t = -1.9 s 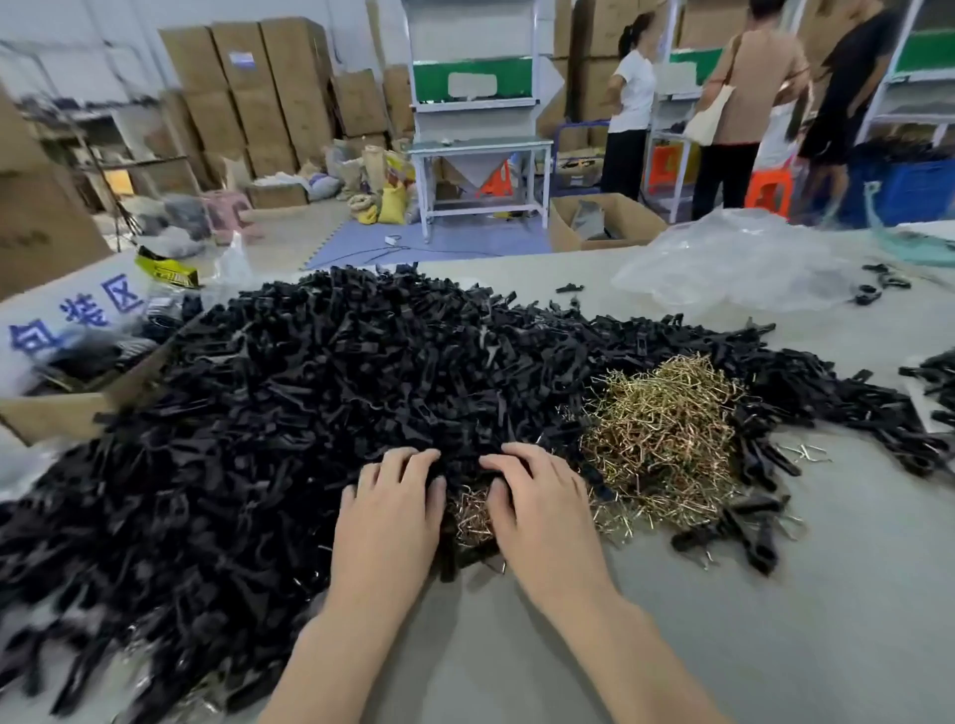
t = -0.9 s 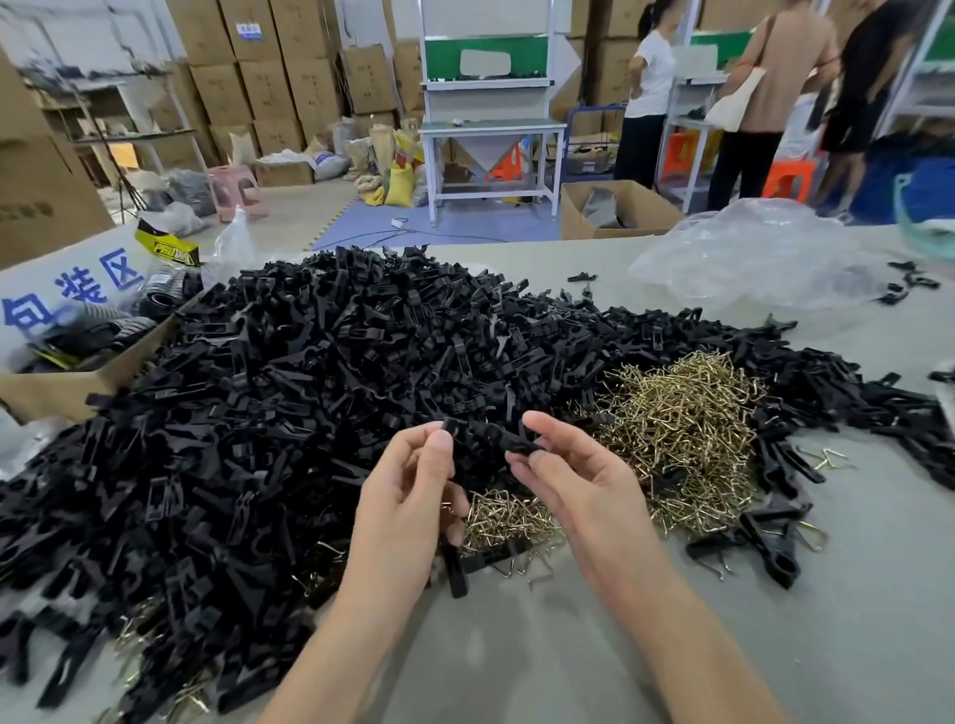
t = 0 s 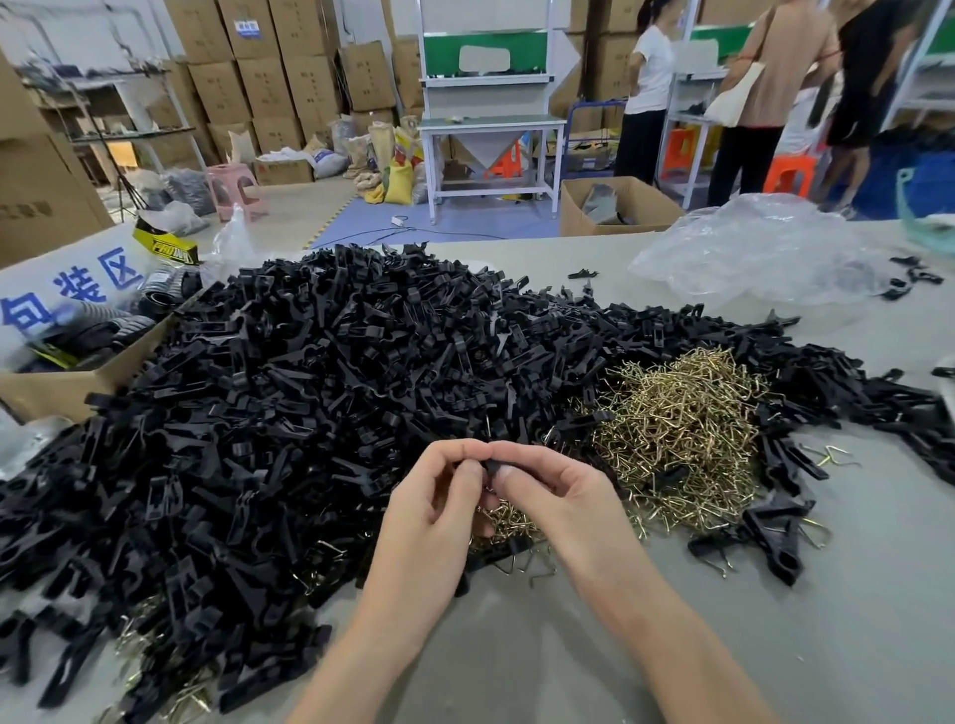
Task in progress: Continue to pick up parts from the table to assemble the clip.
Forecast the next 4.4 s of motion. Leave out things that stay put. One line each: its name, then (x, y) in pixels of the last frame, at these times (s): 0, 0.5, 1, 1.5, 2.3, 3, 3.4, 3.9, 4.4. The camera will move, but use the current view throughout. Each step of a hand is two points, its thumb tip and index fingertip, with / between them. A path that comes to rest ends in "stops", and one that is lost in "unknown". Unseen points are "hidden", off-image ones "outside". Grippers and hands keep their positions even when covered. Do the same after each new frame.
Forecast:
black plastic clip half: (495, 467) (500, 459) (503, 452) (506, 453) (505, 454) (513, 474) (563, 441) (556, 444) (540, 457)
black plastic clip half: (480, 472) (471, 442) (491, 454) (494, 454) (493, 455) (504, 470) (549, 438) (543, 441) (527, 455)
left hand: (471, 463)/(501, 456) (470, 461)/(470, 414) (485, 469)/(490, 451) (480, 467)/(490, 452) (483, 468)/(492, 453) (489, 471)/(512, 454) (497, 518)/(487, 495) (465, 476)/(472, 483) (459, 547)/(479, 523)
right hand: (496, 474)/(481, 448) (494, 481)/(492, 430) (495, 482)/(497, 424) (493, 484)/(498, 427) (494, 483)/(499, 427) (515, 468)/(503, 442) (570, 435)/(555, 409) (567, 433)/(550, 410) (547, 441)/(532, 420)

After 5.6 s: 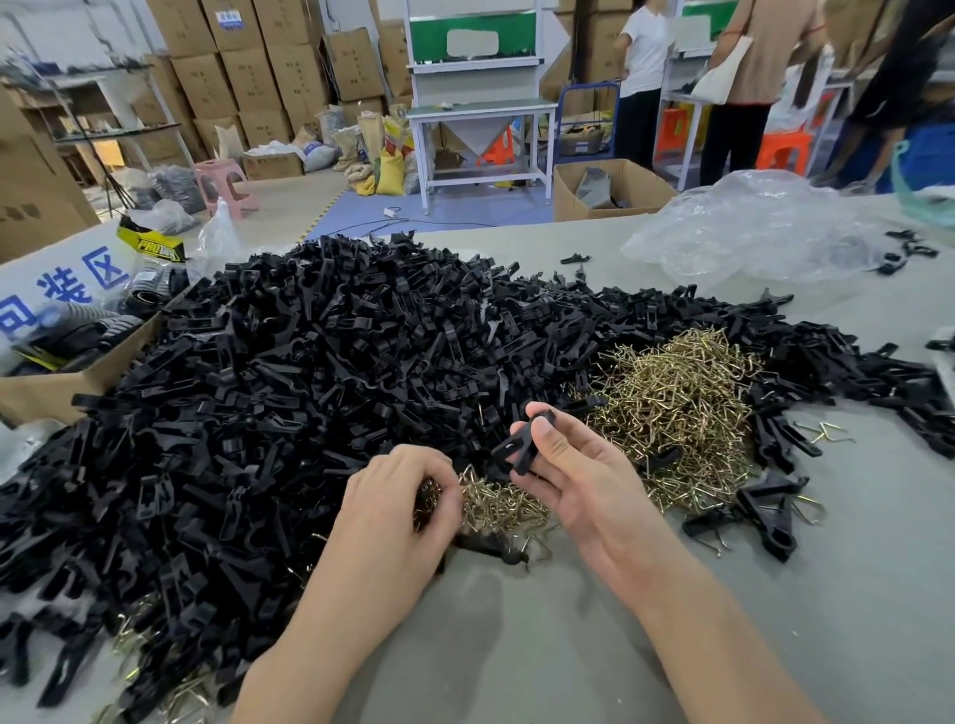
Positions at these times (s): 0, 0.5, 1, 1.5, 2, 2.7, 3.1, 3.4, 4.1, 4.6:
black plastic clip half: (527, 443) (502, 466) (525, 441) (488, 479) (502, 467) (481, 488) (501, 464) (522, 433) (508, 445) (511, 445)
black plastic clip half: (513, 442) (487, 470) (509, 439) (473, 484) (487, 470) (463, 493) (487, 464) (502, 430) (487, 444) (488, 445)
brass wire spring: hidden (456, 470) (459, 458) (451, 464) (477, 450) (444, 455) (415, 439) (485, 458) (492, 475) (495, 469)
left hand: (455, 494)/(459, 495) (436, 455)/(449, 448) (439, 469)/(461, 446) (438, 459)/(450, 432) (417, 451)/(439, 433) (435, 452)/(441, 437) (401, 439)/(407, 424) (474, 474)/(461, 442) (481, 473)/(478, 443) (485, 469)/(483, 441)
right hand: (533, 428)/(519, 409) (501, 449)/(481, 434) (536, 424)/(514, 415) (482, 457)/(465, 449) (498, 453)/(479, 443) (472, 473)/(453, 461) (501, 453)/(482, 435) (532, 425)/(510, 404) (518, 433)/(489, 414) (515, 435)/(481, 419)

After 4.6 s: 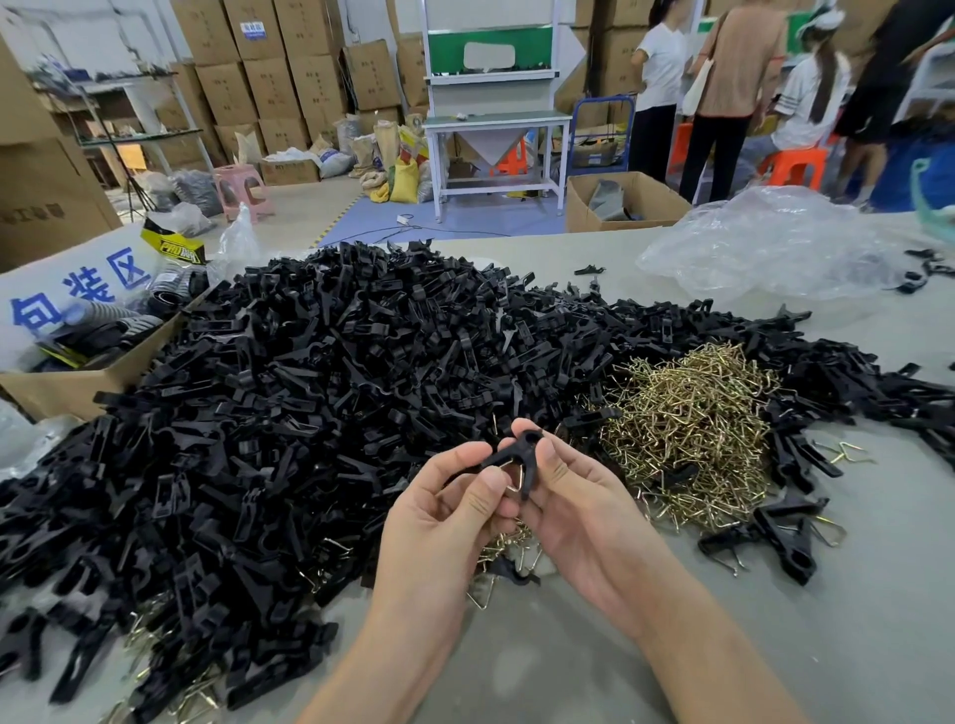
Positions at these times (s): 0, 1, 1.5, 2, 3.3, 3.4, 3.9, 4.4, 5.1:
black plastic clip half: (527, 457) (568, 486) (559, 488) (561, 486) (578, 483) (573, 487) (575, 498) (566, 498) (602, 484)
black plastic clip half: (503, 455) (551, 489) (547, 491) (542, 486) (559, 483) (554, 489) (556, 500) (547, 501) (581, 481)
brass wire spring: (512, 481) hidden hidden hidden (563, 498) (561, 505) hidden hidden (572, 506)
left hand: (502, 480)/(500, 452) (560, 524)/(564, 473) (528, 519)/(538, 498) (534, 512)/(547, 505) (555, 508)/(561, 510) (559, 511)/(553, 510) (559, 520)/(575, 496) (526, 523)/(551, 515) (580, 527)/(560, 479)
right hand: (531, 447)/(497, 429) (555, 442)/(552, 459) (549, 458)/(550, 469) (548, 446)/(551, 458) (585, 435)/(559, 458) (576, 432)/(552, 459) (575, 436)/(556, 459) (581, 441)/(550, 471) (610, 428)/(588, 455)

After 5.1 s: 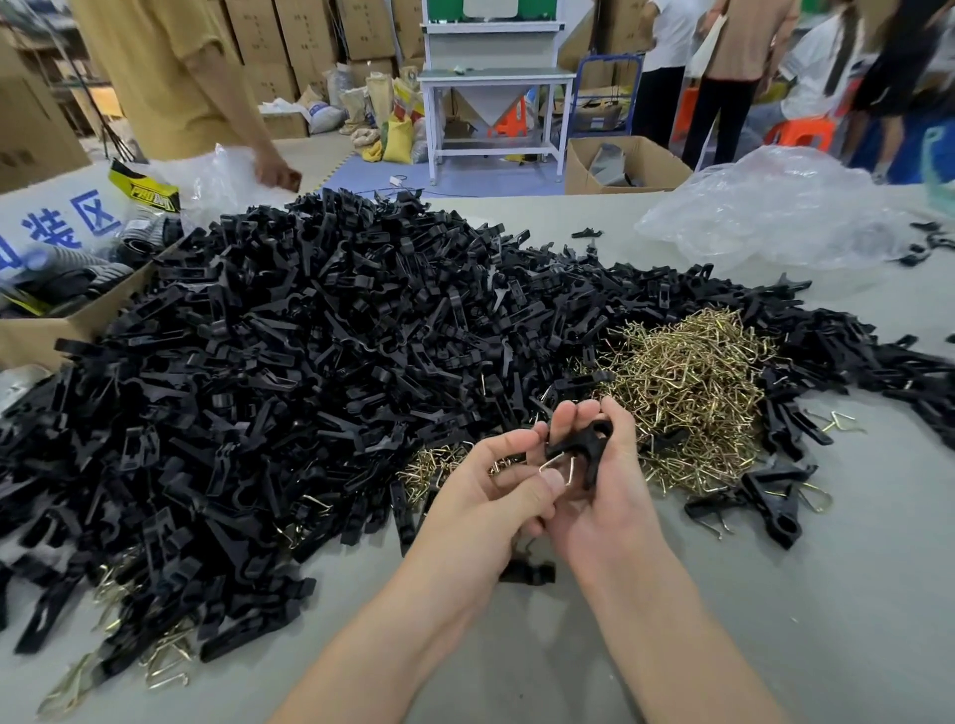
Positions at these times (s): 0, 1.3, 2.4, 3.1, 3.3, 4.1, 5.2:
black plastic clip half: (591, 445) (625, 439) (603, 441) (544, 485) (544, 485) (544, 483) (587, 456)
black plastic clip half: (570, 442) (603, 440) (585, 445) hidden hidden hidden (567, 450)
brass wire spring: hidden hidden (503, 432) (491, 422) (495, 427) (484, 432) (563, 477)
left hand: (567, 486)/(548, 439) (547, 354)/(557, 338) (486, 433)/(497, 436) (481, 422)/(485, 422) (488, 431)/(497, 438) (466, 417)/(479, 420) (560, 479)/(570, 512)
right hand: (602, 389)/(578, 415) (628, 383)/(610, 401) (593, 381)/(584, 406) (505, 417)/(497, 434) (503, 429)/(498, 441) (512, 406)/(496, 408) (599, 402)/(577, 401)

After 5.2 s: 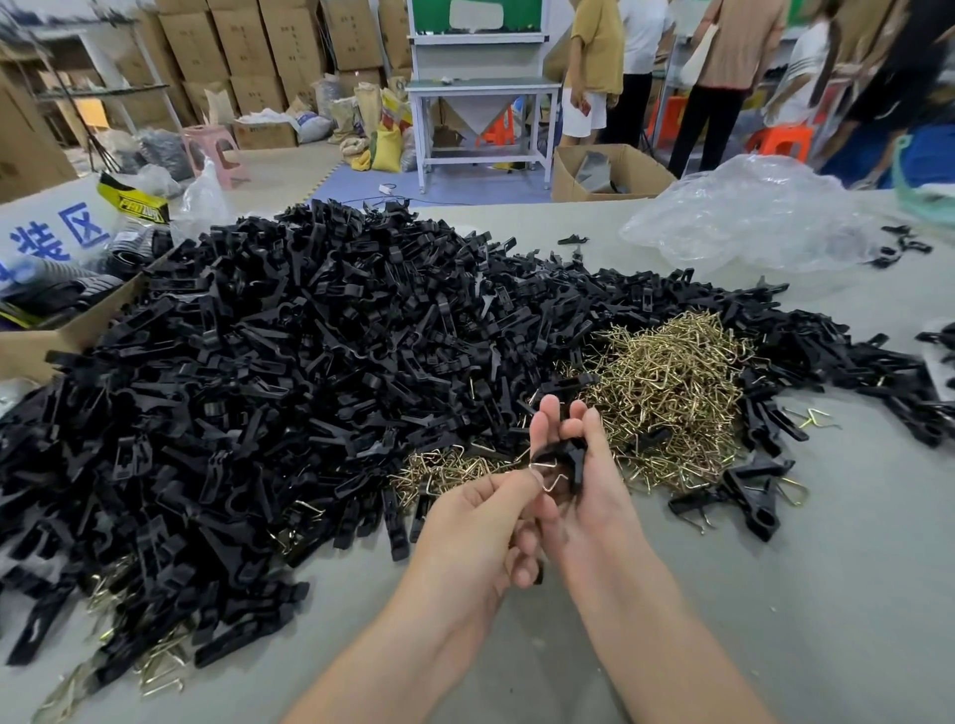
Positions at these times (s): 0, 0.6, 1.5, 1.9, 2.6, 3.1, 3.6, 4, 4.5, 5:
black plastic clip half: (573, 457) (571, 457) (567, 450) (559, 458) (560, 464) (550, 465) (534, 469) (556, 461) (524, 478) (517, 475)
black plastic clip half: (554, 451) (549, 452) (541, 449) (536, 453) (539, 465) (527, 466) (513, 469) (536, 472) (507, 490) (500, 485)
left hand: (546, 479)/(555, 510) (546, 471)/(553, 508) (548, 478)/(546, 516) (555, 474)/(537, 455) (530, 482)/(527, 486) (515, 480)/(514, 490) (505, 484)/(513, 473) (553, 504)/(510, 428) (535, 519)/(511, 439) (534, 527)/(513, 437)
right hand: (583, 403)/(562, 403) (586, 407)/(565, 401) (590, 390)/(565, 383) (561, 397)/(549, 431) (555, 396)/(545, 430) (540, 407)/(539, 446) (513, 424)/(515, 463) (572, 391)/(544, 458) (506, 424)/(474, 464) (489, 443)/(471, 460)

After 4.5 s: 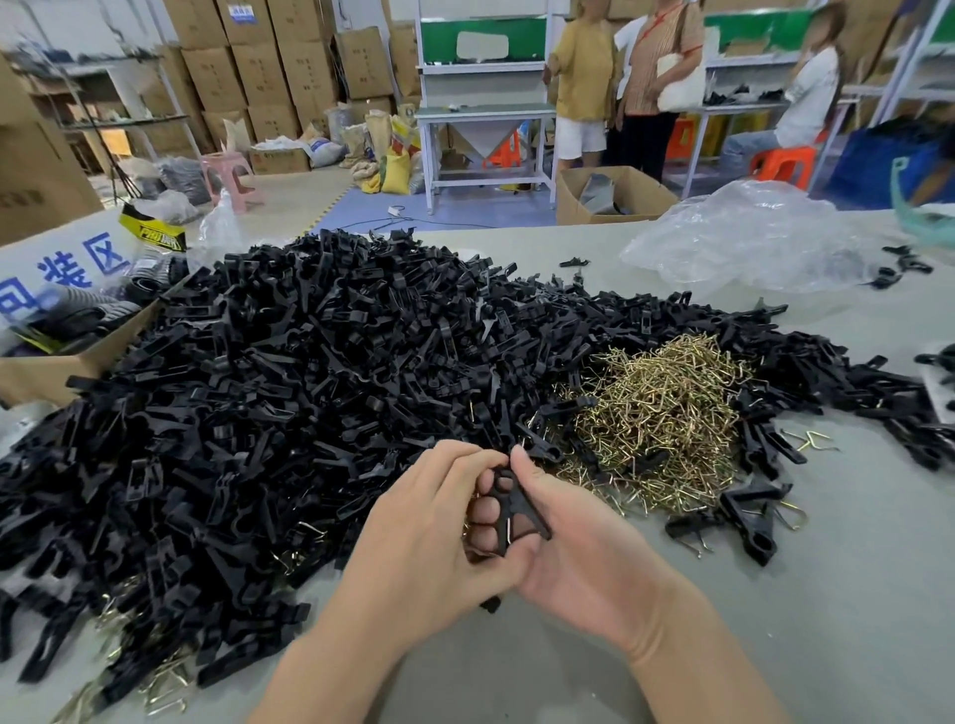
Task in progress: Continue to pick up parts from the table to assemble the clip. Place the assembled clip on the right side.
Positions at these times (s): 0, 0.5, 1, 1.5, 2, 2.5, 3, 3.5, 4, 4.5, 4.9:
black plastic clip half: (519, 502) (512, 498) (513, 497) (510, 502) (513, 490) (570, 459) outside hidden hidden hidden hidden
black plastic clip half: (503, 514) (496, 509) (497, 508) (493, 510) (498, 501) (554, 467) outside hidden hidden hidden hidden
left hand: (530, 542)/(507, 463) (528, 550)/(509, 461) (528, 547)/(525, 467) (508, 536)/(503, 460) (522, 548)/(498, 419) (578, 498)/(563, 445) outside (645, 481)/(621, 424) (444, 476)/(418, 431) (454, 478)/(447, 438) (456, 472)/(455, 442)
right hand: (503, 449)/(471, 488) (485, 467)/(467, 484) (492, 465)/(463, 485) (491, 469)/(467, 478) (492, 461)/(466, 464) (585, 432)/(544, 426) outside (704, 465)/(710, 421) (482, 471)/(477, 420) (482, 456)/(468, 425) (477, 457)/(470, 432)

